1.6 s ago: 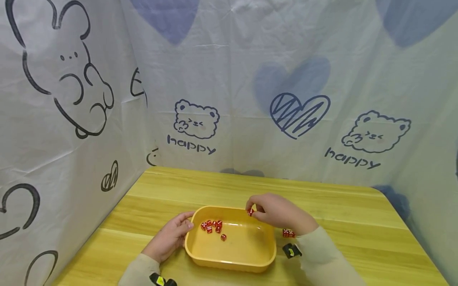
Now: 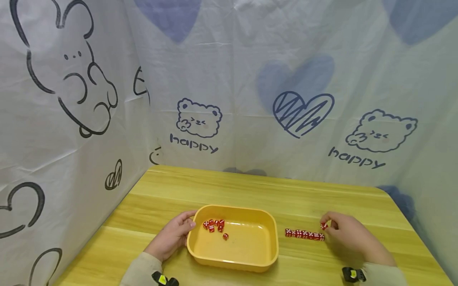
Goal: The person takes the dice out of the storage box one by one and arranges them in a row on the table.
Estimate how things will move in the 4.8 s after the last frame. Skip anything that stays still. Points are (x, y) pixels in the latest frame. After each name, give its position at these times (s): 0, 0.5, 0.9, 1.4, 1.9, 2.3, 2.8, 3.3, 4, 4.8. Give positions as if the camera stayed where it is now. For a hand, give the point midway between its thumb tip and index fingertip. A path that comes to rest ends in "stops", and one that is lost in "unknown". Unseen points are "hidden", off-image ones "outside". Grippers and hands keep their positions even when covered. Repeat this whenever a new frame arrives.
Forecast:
red die: (324, 226) (327, 234) (327, 236) hidden hidden hidden hidden (327, 238) stops
right hand: (316, 223) (319, 231) (318, 233) (313, 227) (299, 222) (280, 222) (259, 218) (238, 210) (222, 223) (225, 232)

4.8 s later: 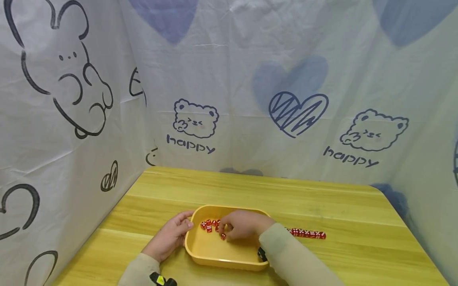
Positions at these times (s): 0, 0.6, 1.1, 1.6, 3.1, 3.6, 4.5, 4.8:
red die: (223, 236) (226, 239) (227, 223) (238, 210) (310, 223) (327, 227) (328, 233) (328, 234)
right hand: (223, 232) (225, 235) (226, 220) (235, 208) (303, 220) (319, 225) (321, 231) (320, 231)

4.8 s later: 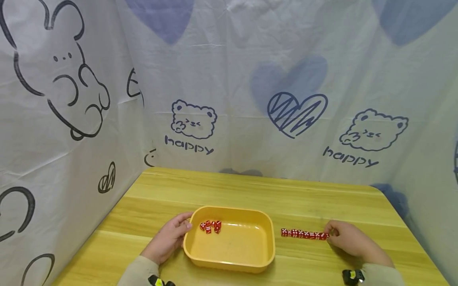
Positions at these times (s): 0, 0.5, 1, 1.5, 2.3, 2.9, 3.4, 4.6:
right hand: (319, 233) (314, 229) (306, 224) (292, 224) (267, 221) (246, 215) (227, 212) (222, 223)

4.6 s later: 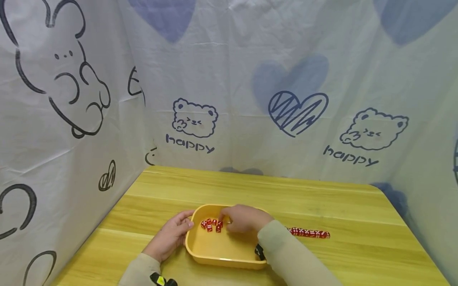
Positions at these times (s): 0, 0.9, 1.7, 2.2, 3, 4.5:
red die: (220, 223) (225, 233) (223, 223) (229, 214) (256, 212) (330, 226)
right hand: (223, 221) (225, 228) (223, 221) (227, 212) (252, 209) (322, 224)

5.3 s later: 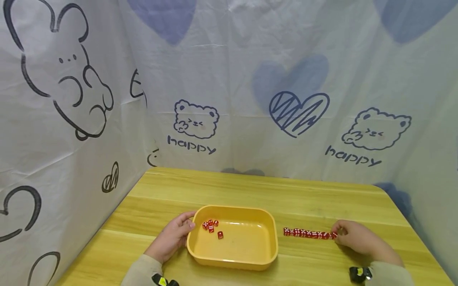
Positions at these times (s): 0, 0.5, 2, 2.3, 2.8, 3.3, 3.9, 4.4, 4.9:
right hand: (326, 232) (311, 227) (256, 216) (247, 213) (230, 212) (220, 223) (220, 233) (223, 235) (226, 232)

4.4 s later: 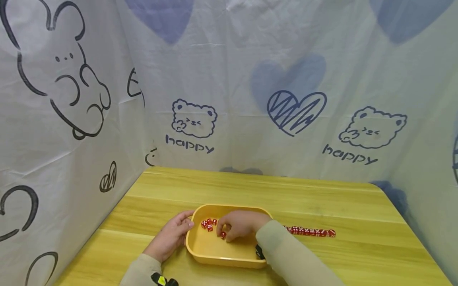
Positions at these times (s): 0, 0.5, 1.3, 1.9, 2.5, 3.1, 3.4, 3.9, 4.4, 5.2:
red die: (223, 235) (225, 233) (229, 217) (248, 215) (284, 218) (307, 219) (321, 220) (335, 226) (337, 231) (337, 233)
right hand: (222, 234) (224, 231) (225, 215) (244, 212) (277, 215) (299, 215) (312, 217) (326, 223) (327, 227) (326, 229)

